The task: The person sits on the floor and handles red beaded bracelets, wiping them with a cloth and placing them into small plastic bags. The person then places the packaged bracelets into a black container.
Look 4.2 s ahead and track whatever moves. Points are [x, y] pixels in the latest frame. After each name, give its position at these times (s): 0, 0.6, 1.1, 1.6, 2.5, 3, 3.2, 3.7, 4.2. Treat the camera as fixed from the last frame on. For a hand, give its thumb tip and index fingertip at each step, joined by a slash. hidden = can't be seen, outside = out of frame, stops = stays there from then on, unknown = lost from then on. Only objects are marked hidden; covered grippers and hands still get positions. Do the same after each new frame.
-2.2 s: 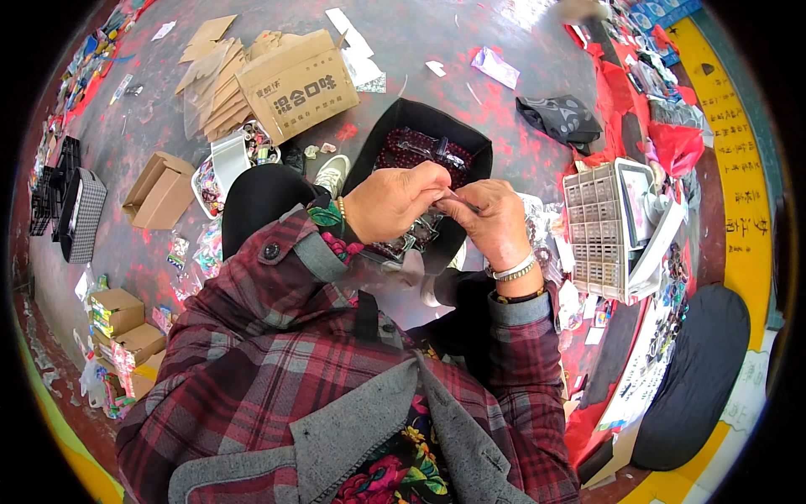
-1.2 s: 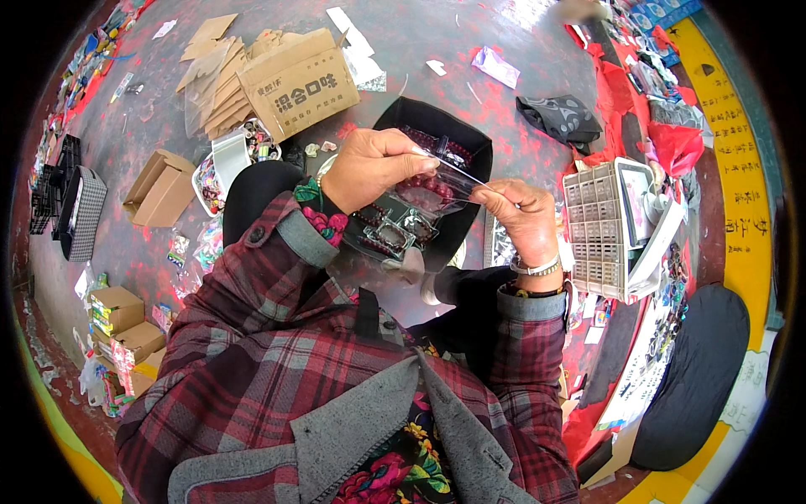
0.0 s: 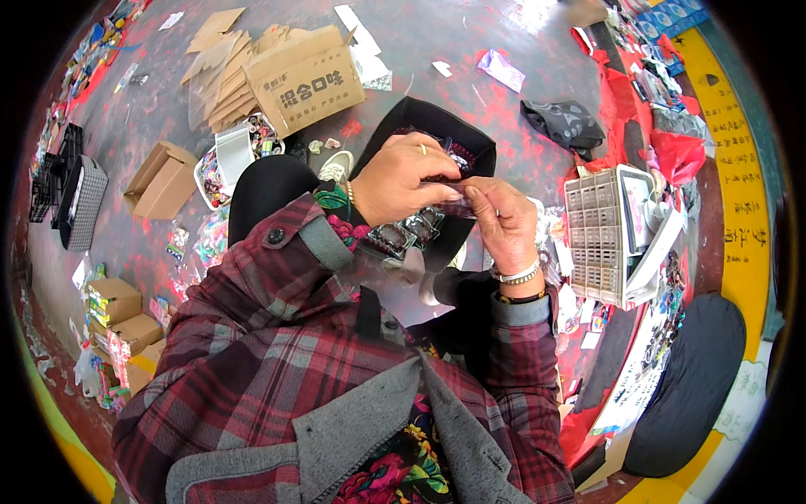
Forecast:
red bead bracelet in clear plastic bag: [447, 205] [454, 199] [474, 201] [464, 205] [444, 221] [441, 226] [441, 223] [441, 233] [456, 199]
left hand: [448, 191]/[457, 174] [426, 168]/[426, 166] [420, 134]/[443, 132] [452, 190]/[465, 187] [445, 211]/[449, 212] [442, 217]/[446, 219] [443, 214]/[445, 216] [441, 228]/[447, 231] [446, 184]/[463, 176]
right hand: [471, 191]/[470, 189] [508, 185]/[498, 181] [558, 176]/[540, 170] [542, 170]/[523, 163] [488, 188]/[484, 191] [477, 202]/[477, 204] [475, 201]/[477, 204] [491, 184]/[489, 197] [528, 173]/[515, 168]

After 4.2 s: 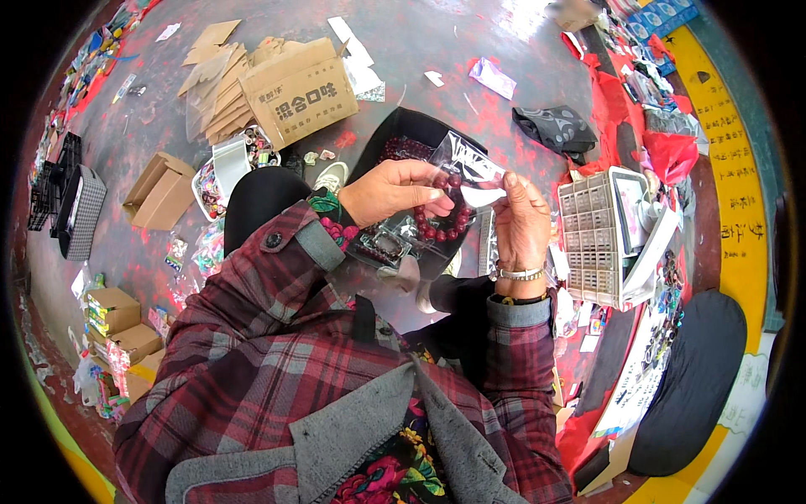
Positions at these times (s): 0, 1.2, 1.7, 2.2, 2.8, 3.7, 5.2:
red bead bracelet in clear plastic bag: [446, 205] [434, 210] [443, 214] [437, 211] [446, 211] [417, 146] [439, 219]
left hand: [435, 191]/[452, 183] [427, 175]/[437, 174] [434, 190]/[439, 188] [421, 171]/[433, 175] [443, 201]/[457, 196] [394, 129]/[413, 130] [409, 183]/[417, 180]
right hand: [515, 177]/[502, 173] [500, 190]/[485, 187] [486, 192]/[477, 190] [494, 188]/[482, 186] [511, 181]/[493, 179] [442, 195]/[438, 195] [473, 209]/[477, 212]

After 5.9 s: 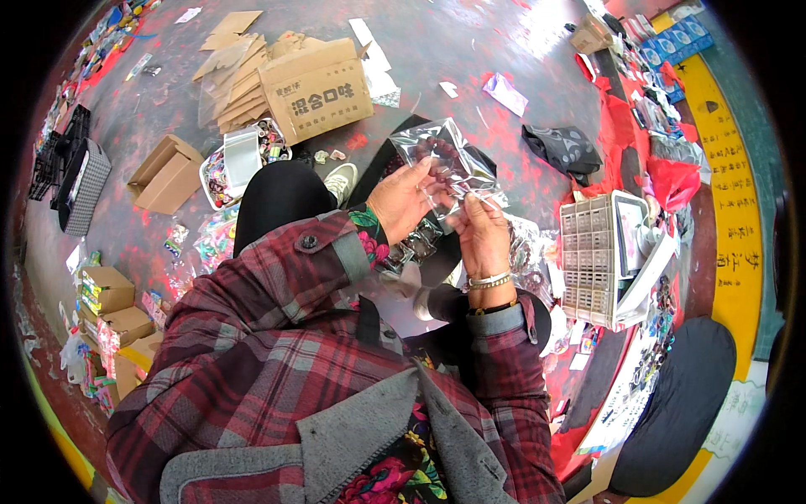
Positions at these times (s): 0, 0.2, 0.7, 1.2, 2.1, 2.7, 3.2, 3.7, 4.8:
red bead bracelet in clear plastic bag: [443, 170] [427, 154] [455, 202] [457, 203] [452, 200] [451, 192] [451, 188] [433, 140] [460, 180]
left hand: [423, 158]/[440, 164] [409, 146]/[426, 146] [439, 177]/[459, 188] [440, 181]/[453, 197] [444, 184]/[454, 189] [438, 181]/[449, 177] [441, 188]/[453, 174] [425, 147]/[432, 125] [391, 120]/[416, 122]
right hand: [471, 197]/[468, 189] [461, 201]/[446, 200] [489, 195]/[478, 193] [486, 197]/[477, 197] [479, 202]/[480, 200] [477, 198]/[471, 198] [480, 196]/[474, 192] [457, 195]/[449, 187] [481, 223]/[472, 220]

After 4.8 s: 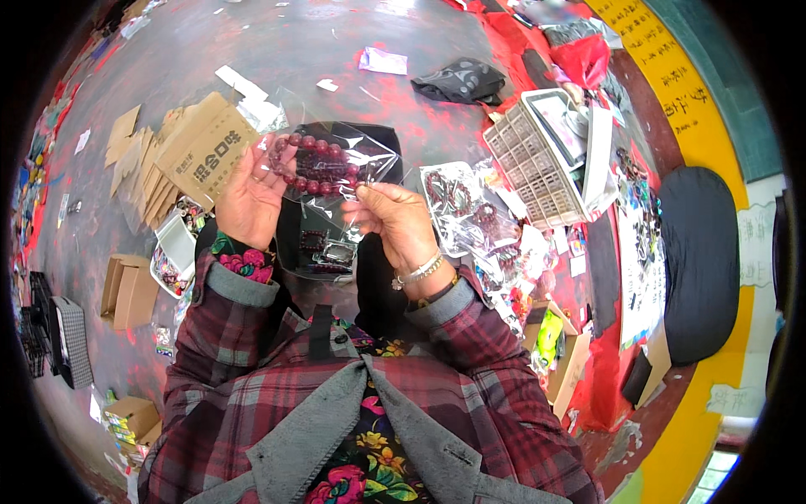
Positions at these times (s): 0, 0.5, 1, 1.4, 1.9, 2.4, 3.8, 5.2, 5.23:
red bead bracelet in clear plastic bag: [320, 164] [515, 206] [516, 259] [503, 259] [506, 260] [496, 254] hidden hidden hidden
left hand: [242, 150]/[269, 137] [256, 161]/[280, 155] [273, 164]/[296, 163] [271, 168]/[293, 169] [274, 168]/[297, 169] [278, 170]/[300, 170] [117, 206]/[123, 187] [228, 174]/[241, 168] [228, 174]/[241, 169]
right hand: [365, 189]/[357, 191] [534, 228]/[530, 230] [517, 270]/[506, 272] [498, 268]/[489, 273] [487, 270]/[492, 278] [483, 261]/[473, 262] [375, 213]/[387, 217] [356, 221]/[356, 213] [357, 220]/[357, 212]

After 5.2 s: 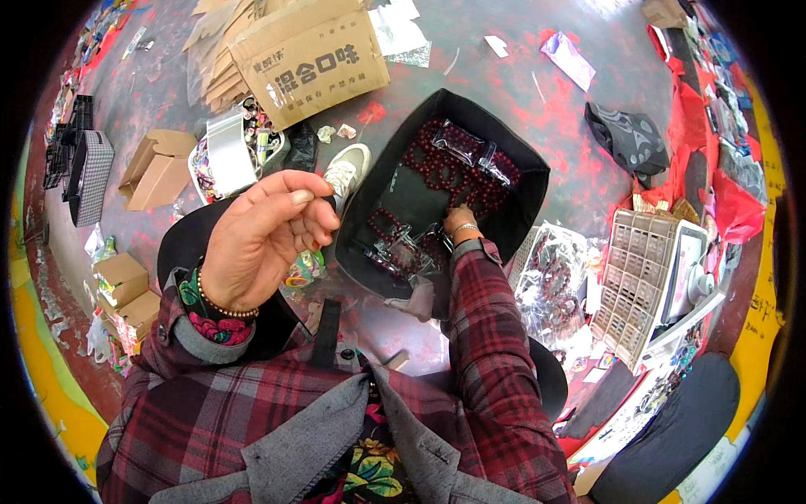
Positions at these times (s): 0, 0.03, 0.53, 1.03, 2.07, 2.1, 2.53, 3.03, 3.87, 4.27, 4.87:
dark red bead bracelet: [458, 205] [458, 205] [454, 213] [436, 183] [382, 218] [379, 217] [392, 241] [432, 259] [465, 320] [425, 319] [400, 317]
small mauve wiping cloth: [417, 300] [417, 300] [417, 300] [417, 300] [415, 299] [414, 303] [440, 317] [472, 310] [482, 300] [485, 296] [450, 345]
left hand: [295, 191]/[323, 186] [295, 193]/[323, 188] [309, 210]/[335, 207] [333, 201]/[350, 189] [386, 211]/[401, 202] [387, 211]/[402, 200] [414, 229]/[424, 233] [457, 273]/[455, 264] [452, 349]/[455, 333] [422, 354]/[425, 343] [423, 326]/[431, 320]
right hand: [445, 220]/[450, 209] [446, 220]/[451, 209] [444, 226]/[449, 222] [447, 156]/[439, 164] [426, 281]/[430, 279] [428, 285]/[431, 286] [504, 328]/[496, 317] [541, 273]/[531, 271] [439, 258]/[422, 244] [468, 251]/[470, 245] [430, 300]/[430, 271]

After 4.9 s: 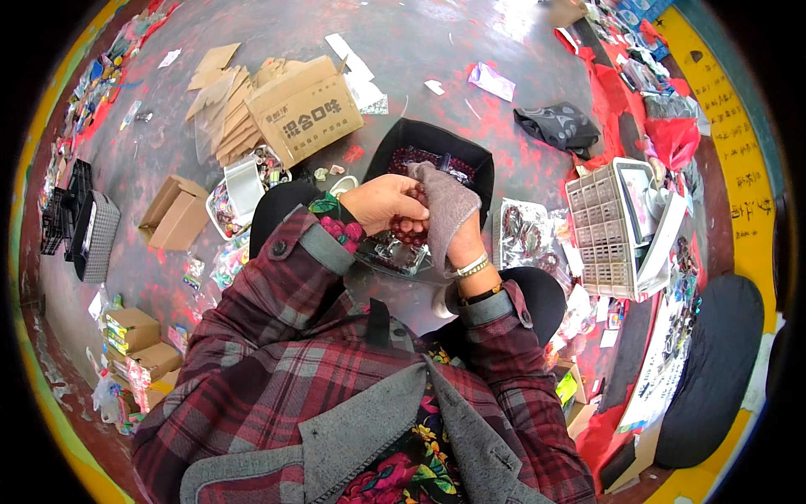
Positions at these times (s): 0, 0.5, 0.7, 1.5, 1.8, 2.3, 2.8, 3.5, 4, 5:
dark red bead bracelet: [411, 219] [426, 209] [416, 223] [421, 213] [411, 219] [410, 212] [421, 200] [417, 217] [425, 203] [422, 204]
small mauve wiping cloth: [446, 205] [463, 200] [448, 198] [456, 214] [454, 179] [450, 172] [456, 186] [453, 201] [450, 207] [468, 192]
left hand: [426, 210]/[431, 210] [430, 195]/[433, 199] [427, 204]/[429, 206] [428, 187]/[435, 191] [427, 183]/[428, 203] [421, 179]/[427, 194] [425, 183]/[431, 193] [430, 185]/[426, 213] [430, 211]/[439, 191] [415, 199]/[430, 188]
right hand: [426, 193]/[421, 174] [437, 193]/[436, 182] [429, 194]/[429, 186] [449, 182]/[443, 181] [434, 194]/[426, 193] [434, 195]/[426, 192] [451, 186]/[441, 176] [449, 188]/[436, 185] [450, 183]/[435, 177] [488, 173]/[471, 162]

